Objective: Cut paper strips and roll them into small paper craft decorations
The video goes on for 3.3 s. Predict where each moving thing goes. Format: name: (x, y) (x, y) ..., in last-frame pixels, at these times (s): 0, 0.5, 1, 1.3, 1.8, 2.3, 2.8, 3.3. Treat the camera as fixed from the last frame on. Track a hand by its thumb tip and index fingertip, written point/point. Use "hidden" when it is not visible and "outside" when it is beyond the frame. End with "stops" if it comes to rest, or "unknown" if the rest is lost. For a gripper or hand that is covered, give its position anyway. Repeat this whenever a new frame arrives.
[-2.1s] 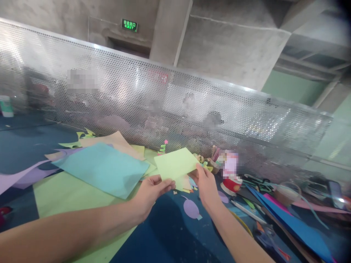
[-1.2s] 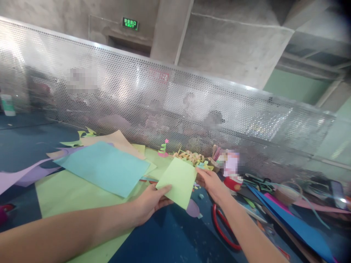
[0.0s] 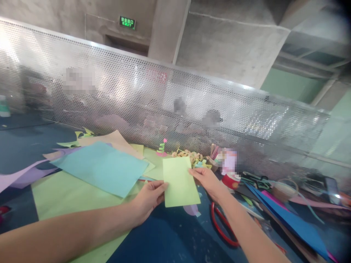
light green paper sheet: (180, 182) (177, 177) (174, 173) (171, 170) (167, 172) (182, 196) (173, 203) (167, 170)
scissors with red and yellow handles: (222, 221) (222, 221) (222, 221) (222, 221) (222, 221) (222, 221) (222, 221) (240, 210)
left hand: (170, 183)/(176, 185) (168, 179)/(172, 181) (165, 174)/(168, 177) (164, 172)/(163, 178) (165, 172)/(161, 185) (166, 159)/(165, 152) (166, 191)/(175, 181) (159, 165)/(164, 153)
right hand: (188, 170)/(186, 175) (187, 171)/(184, 176) (185, 174)/(185, 182) (185, 169)/(188, 171) (171, 182)/(170, 172) (205, 178)/(197, 161) (207, 187)/(213, 194) (222, 205)/(232, 212)

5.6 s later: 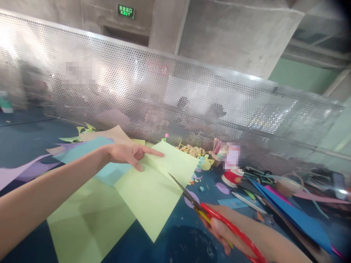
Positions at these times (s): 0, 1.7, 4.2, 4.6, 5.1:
light green paper sheet: (157, 186) hidden (155, 212) (151, 218) (150, 219)
scissors with red and yellow handles: (211, 213) (204, 218) (198, 221) (195, 221) (193, 221)
right hand: (209, 224)/(210, 233) (211, 232)/(207, 247) (195, 242)/(185, 226) (191, 241)/(182, 225) (192, 237)/(183, 223)

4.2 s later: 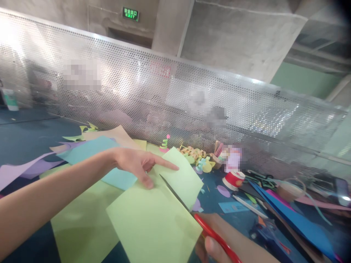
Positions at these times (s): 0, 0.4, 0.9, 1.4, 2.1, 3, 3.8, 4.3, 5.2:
light green paper sheet: (157, 212) (154, 218) (153, 219) (150, 220) (148, 225) hidden (138, 153) (188, 181) (178, 216)
light green paper offcut: hidden hidden hidden hidden (185, 190) hidden (132, 143) (135, 147) (135, 147)
scissors with red and yellow handles: (200, 222) (197, 223) (195, 222) (194, 223) (192, 224) (222, 192) (226, 200) stops
left hand: (151, 192)/(177, 170) (150, 199)/(180, 175) (147, 204)/(181, 178) (147, 205)/(181, 177) (148, 211)/(182, 182) unknown
right hand: (197, 244)/(186, 228) (193, 242)/(184, 226) (194, 239)/(184, 224) (199, 249)/(180, 242) (195, 250)/(201, 251) (212, 190)/(223, 200) (207, 192)/(209, 195) (194, 196)/(190, 195) unknown

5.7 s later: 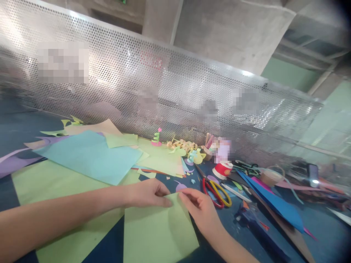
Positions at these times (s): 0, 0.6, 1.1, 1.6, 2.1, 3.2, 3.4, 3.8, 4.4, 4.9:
light green paper sheet: (158, 232) (158, 233) (156, 234) (153, 236) (153, 237) (149, 247) (153, 246) (152, 246) (155, 243) (150, 242)
right hand: (180, 193)/(175, 194) (178, 196)/(174, 198) (177, 197)/(175, 205) (176, 200)/(174, 206) (175, 201)/(172, 205) (169, 212)/(171, 214) (171, 207)/(170, 212) (172, 208)/(172, 212) (176, 203)/(174, 208) (176, 205)/(176, 208)

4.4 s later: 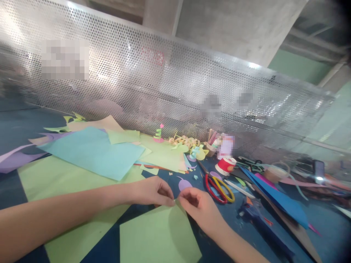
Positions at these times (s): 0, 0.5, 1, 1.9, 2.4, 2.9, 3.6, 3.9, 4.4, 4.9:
light green paper sheet: (159, 237) (154, 236) (152, 236) (175, 170) (173, 168) (173, 168) (173, 168) (172, 167) (173, 169) (176, 168)
left hand: (175, 204)/(172, 207) (174, 202)/(172, 205) (175, 200)/(173, 204) (173, 176)/(178, 171) (169, 173)/(173, 168) (169, 173)/(174, 168) (168, 171)/(172, 166) (168, 171)/(172, 165) (171, 174)/(174, 166) (173, 174)/(177, 169)
right hand: (179, 198)/(177, 203) (180, 200)/(179, 203) (178, 200)/(177, 204) (201, 177)/(201, 181) (201, 175)/(196, 176) (196, 178)/(193, 180) (194, 178)/(189, 181) (194, 179)/(190, 182) (193, 179)/(193, 186) (193, 180)/(195, 188)

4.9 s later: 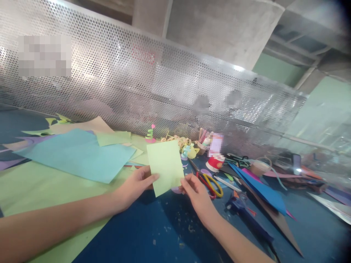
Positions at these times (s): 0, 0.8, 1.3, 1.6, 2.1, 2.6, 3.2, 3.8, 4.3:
left hand: (161, 174)/(166, 168) (157, 169)/(164, 167) (159, 172)/(164, 172) (160, 173)/(165, 174) (151, 161)/(167, 170) (178, 193)/(178, 187) (174, 191)/(172, 192) (171, 187)/(168, 198) (171, 192)/(168, 190)
right hand: (182, 178)/(184, 186) (182, 179)/(180, 183) (181, 179)/(183, 186) (181, 178)/(183, 187) (185, 176)/(188, 187) (178, 182)/(179, 193) (174, 185)/(179, 196) (173, 187)/(173, 194) (173, 186)/(173, 194)

